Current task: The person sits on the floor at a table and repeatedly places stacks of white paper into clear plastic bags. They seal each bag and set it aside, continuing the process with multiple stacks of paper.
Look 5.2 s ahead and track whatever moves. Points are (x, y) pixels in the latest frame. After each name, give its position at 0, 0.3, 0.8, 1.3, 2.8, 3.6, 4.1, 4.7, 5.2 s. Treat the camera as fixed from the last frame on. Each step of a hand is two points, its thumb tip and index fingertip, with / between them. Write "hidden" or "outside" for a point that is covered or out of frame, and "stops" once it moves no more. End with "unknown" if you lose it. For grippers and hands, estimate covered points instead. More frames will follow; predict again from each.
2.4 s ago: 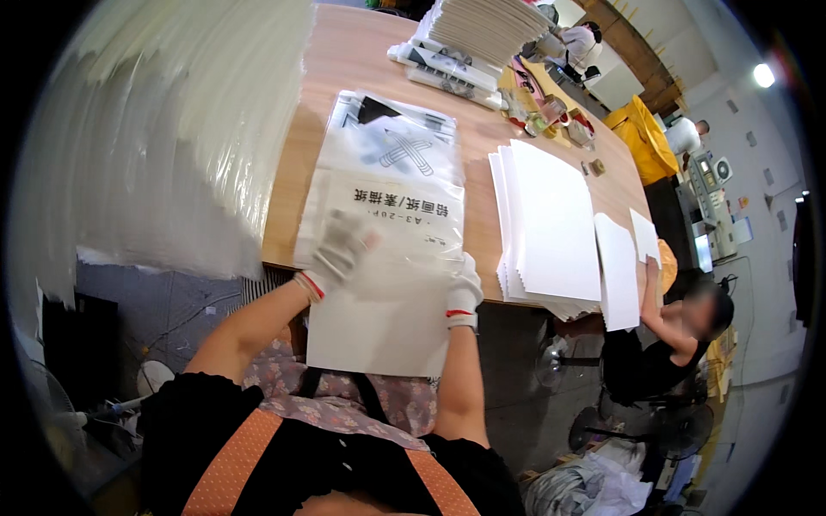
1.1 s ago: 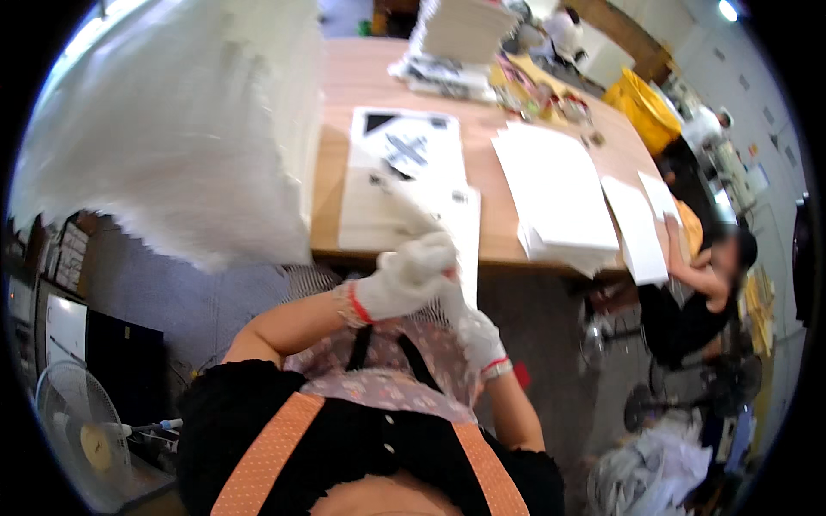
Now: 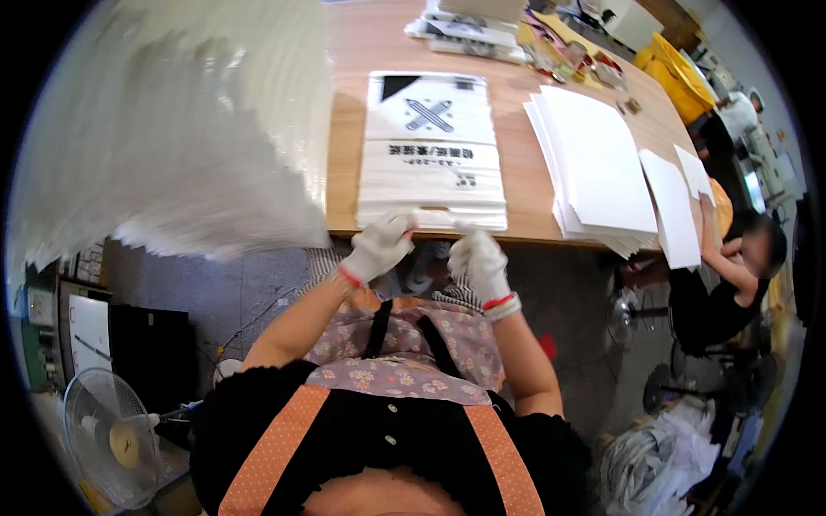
clear printed plastic bag: (430, 146) (435, 144) (439, 129) (439, 150) (402, 125) (435, 142) (431, 258) (454, 180) hidden
stack of white paper: (599, 157) (599, 157) (599, 157) (592, 158) (490, 220) (442, 251) (433, 273) (466, 156) hidden
left hand: (405, 230)/(405, 223) (433, 203)/(422, 206) (424, 123)/(427, 120) (430, 153)/(428, 130) (461, 164)/(455, 142) (380, 202)/(376, 189) (357, 350)/(364, 335) (486, 287)/(487, 280) unknown
right hand: (470, 230)/(453, 230) (455, 249)/(446, 252) (446, 177)/(451, 167) (536, 216)/(553, 191) (531, 280)/(530, 268) (506, 214)/(514, 200) (476, 372)/(479, 355) (484, 272)/(477, 255) unknown

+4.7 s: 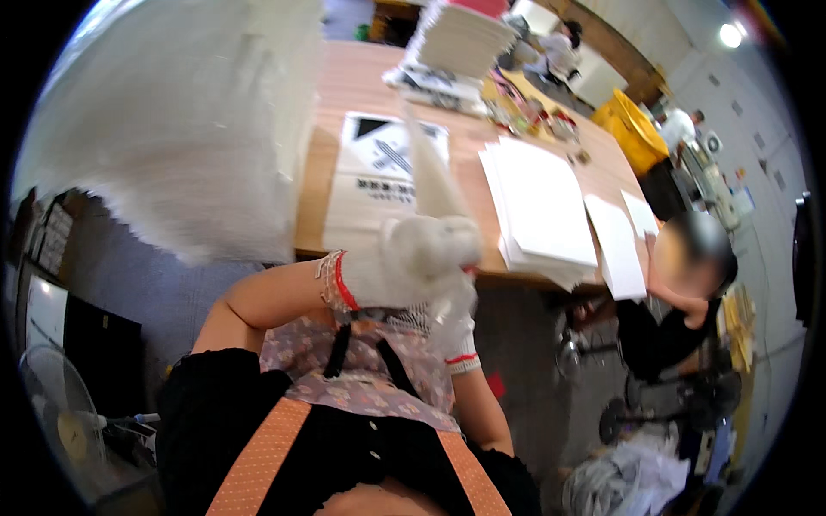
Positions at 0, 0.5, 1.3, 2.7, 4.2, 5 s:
clear printed plastic bag: (436, 193) outside hidden hidden hidden hidden
stack of white paper: (436, 193) outside hidden hidden hidden hidden
clear printed plastic bag: (385, 178) (385, 178) (401, 180) (401, 187) (388, 204) (388, 204)
stack of white paper: (545, 200) (545, 200) (545, 200) (545, 200) (511, 253) (461, 251)
right hand: (443, 293)/(438, 279) outside (408, 308)/(400, 306) (398, 222)/(393, 223) (535, 294)/(526, 285) (487, 311)/(489, 298)

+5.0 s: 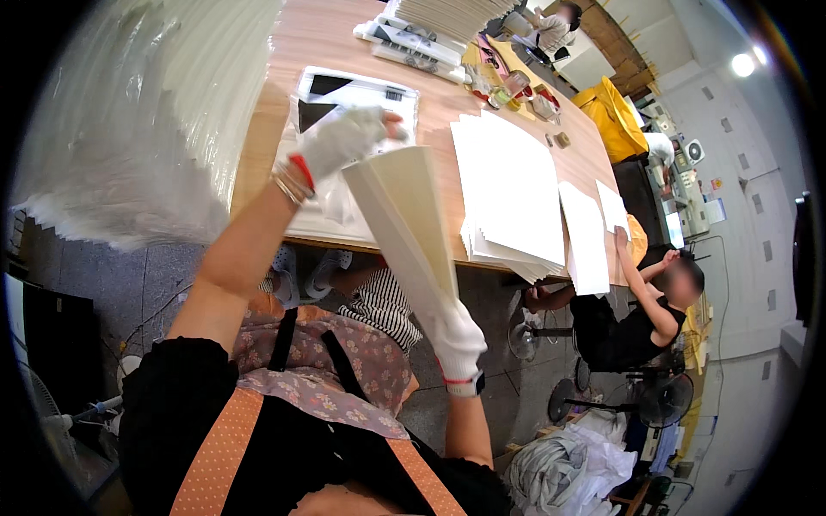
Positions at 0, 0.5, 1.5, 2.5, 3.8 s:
clear printed plastic bag: (329, 181) (350, 166) (358, 233) hidden hidden
stack of white paper: (413, 239) (343, 250) (363, 236) hidden hidden
left hand: (384, 158)/(396, 131) (344, 238)/(355, 220) (289, 298)/(292, 299) unknown
right hand: (439, 311)/(443, 296) (408, 231)/(426, 217) (419, 327)/(418, 314) unknown

